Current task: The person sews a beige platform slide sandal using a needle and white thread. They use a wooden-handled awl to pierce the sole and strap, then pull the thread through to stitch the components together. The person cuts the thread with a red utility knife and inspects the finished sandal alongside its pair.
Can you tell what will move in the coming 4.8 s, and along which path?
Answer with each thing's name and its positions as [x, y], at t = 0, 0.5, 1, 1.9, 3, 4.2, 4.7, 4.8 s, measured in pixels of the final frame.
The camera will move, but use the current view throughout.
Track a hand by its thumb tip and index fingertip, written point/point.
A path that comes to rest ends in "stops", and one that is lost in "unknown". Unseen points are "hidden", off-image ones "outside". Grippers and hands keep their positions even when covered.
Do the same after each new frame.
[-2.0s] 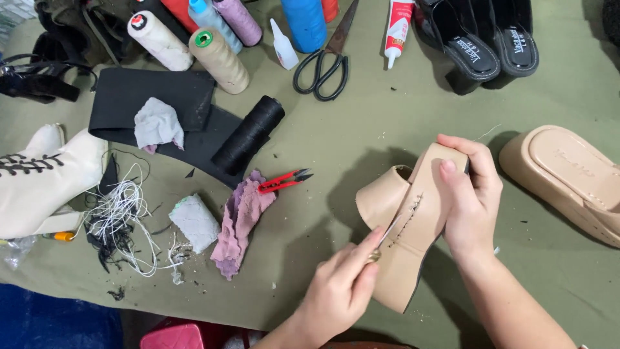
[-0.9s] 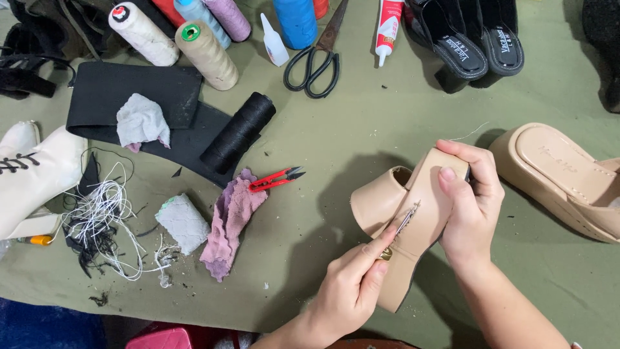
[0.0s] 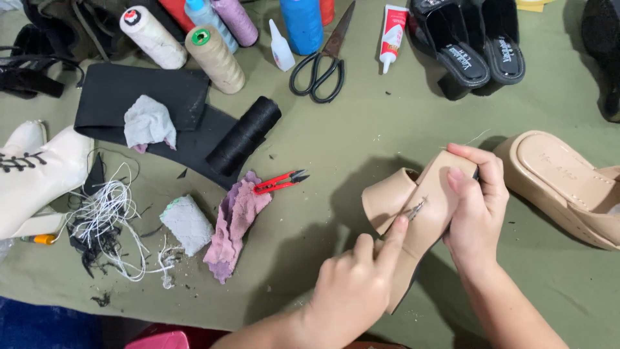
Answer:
wooden-handled awl: [409, 216] [400, 257] [418, 222] [423, 218] [420, 216] [409, 225] stops
left hand: [372, 261]/[401, 221] [389, 274]/[410, 230] [400, 260]/[412, 228] [404, 259]/[415, 229] [395, 254]/[414, 225] [385, 258]/[399, 233] [381, 260]/[402, 231] [373, 265]/[400, 231]
right hand: [455, 173]/[451, 153] [466, 172]/[460, 150] [459, 180]/[454, 151] [456, 163]/[434, 156] [452, 159]/[432, 156] [444, 168]/[422, 161] stops

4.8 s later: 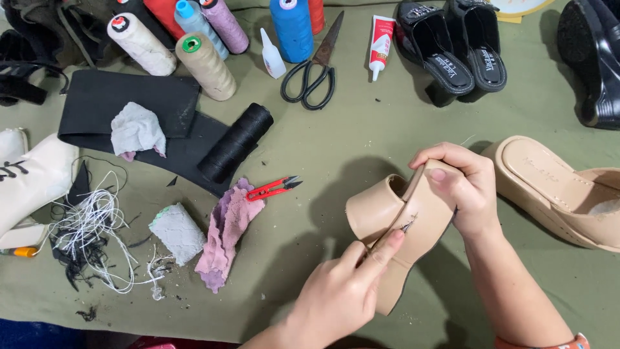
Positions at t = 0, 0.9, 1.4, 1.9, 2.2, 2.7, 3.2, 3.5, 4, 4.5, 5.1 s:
beige platform slide sandal: [403, 223] [403, 228] [401, 231] [400, 233] [394, 233] [398, 231] [401, 232] [401, 232] [401, 223] [385, 237] [388, 244]
wooden-handled awl: [404, 229] [404, 234] [403, 237] [400, 239] [394, 237] [398, 232] [403, 235] [403, 238] [408, 219] [374, 230] [339, 242]
left hand: [370, 271]/[395, 236] [371, 263]/[397, 240] [363, 265]/[394, 244] [365, 278]/[393, 243] [337, 280]/[388, 246] [362, 277]/[390, 239] [382, 278]/[395, 245] [380, 280]/[396, 247] [366, 271]/[404, 227] [357, 254]/[341, 209] [348, 250]/[336, 213]
right hand: [434, 173]/[414, 168] [438, 181]/[415, 170] [435, 181]/[413, 174] [432, 185]/[412, 176] [425, 182]/[404, 174] [431, 177]/[412, 174] [437, 184]/[416, 179] [435, 184]/[416, 180] [433, 172]/[412, 170] [402, 156]/[380, 160] [418, 180]/[415, 159]

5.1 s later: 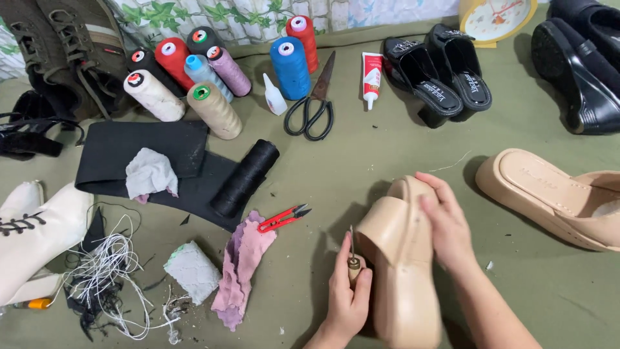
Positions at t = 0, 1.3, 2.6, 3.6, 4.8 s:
beige platform slide sandal: [402, 262] [435, 235] [390, 232] [406, 234] [426, 218]
beige platform slide sandal: [554, 199] [554, 199] [537, 218] [480, 241] [469, 241]
wooden-handled awl: [354, 264] [342, 252] stops
left hand: [363, 271]/[348, 235] [420, 281]/[383, 226] [384, 253]/[356, 218] [403, 240]/[368, 211] [434, 277]/[442, 243]
right hand: [423, 197]/[417, 178] [456, 235]/[470, 198] [588, 227]/[586, 178] [483, 264]/[509, 222] [491, 259]/[503, 229]

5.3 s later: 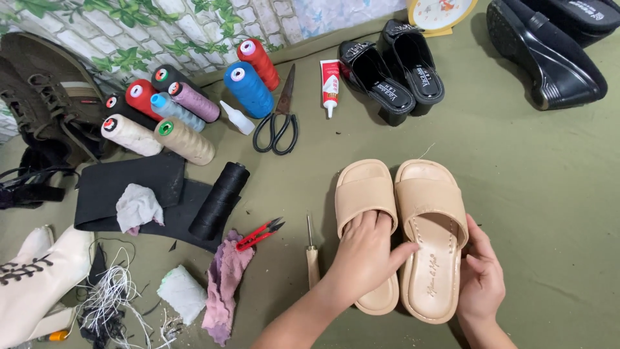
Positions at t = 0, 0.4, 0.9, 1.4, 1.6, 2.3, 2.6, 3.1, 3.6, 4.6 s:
beige platform slide sandal: [367, 223] [367, 225] [372, 258] [373, 268] [369, 262] [344, 229] [346, 227] [350, 223] [361, 223] [347, 255]
beige platform slide sandal: [430, 238] [436, 247] [475, 307] [470, 322] [458, 325] [474, 249] [438, 288] stops
left hand: [417, 247]/[388, 229] [403, 224]/[382, 245] [432, 293]/[399, 242] [425, 306]/[397, 255] [425, 303]/[395, 254] [324, 222]/[336, 205] [329, 216]/[343, 200] [321, 252]/[339, 230] [315, 258]/[295, 215] [344, 307]/[292, 227]
right hand: [471, 259]/[467, 218] [475, 259]/[471, 228] [504, 194]/[463, 187] [481, 228]/[459, 199] [473, 222]/[457, 195] [504, 161]/[491, 160] [519, 165]/[512, 137] [386, 268]/[370, 231] [388, 247]/[345, 246] [358, 201]/[377, 234]

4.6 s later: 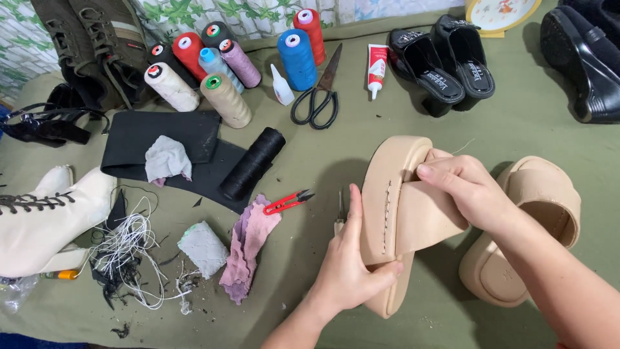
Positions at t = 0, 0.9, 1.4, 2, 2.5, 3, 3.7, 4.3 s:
beige platform slide sandal: [405, 215] [409, 215] [405, 228] [419, 227] [472, 197] [451, 233] [383, 265] [382, 258]
wooden-handled awl: [340, 221] [340, 221] [340, 221] [340, 221] [340, 221] [338, 225] [321, 222] [321, 222]
left hand: [395, 264]/[349, 184] [391, 267]/[350, 188] [378, 269]/[352, 192] [400, 278]/[358, 206] [330, 241]/[328, 207] [331, 259]/[339, 236] [263, 136]/[246, 105] [293, 95]/[270, 77]
right hand: [422, 166]/[433, 202] [440, 175]/[472, 206] [472, 173]/[430, 159] [483, 156]/[465, 130] [503, 144]/[485, 119] [515, 185]/[489, 170] [415, 206]/[402, 205] [516, 232]/[504, 218]

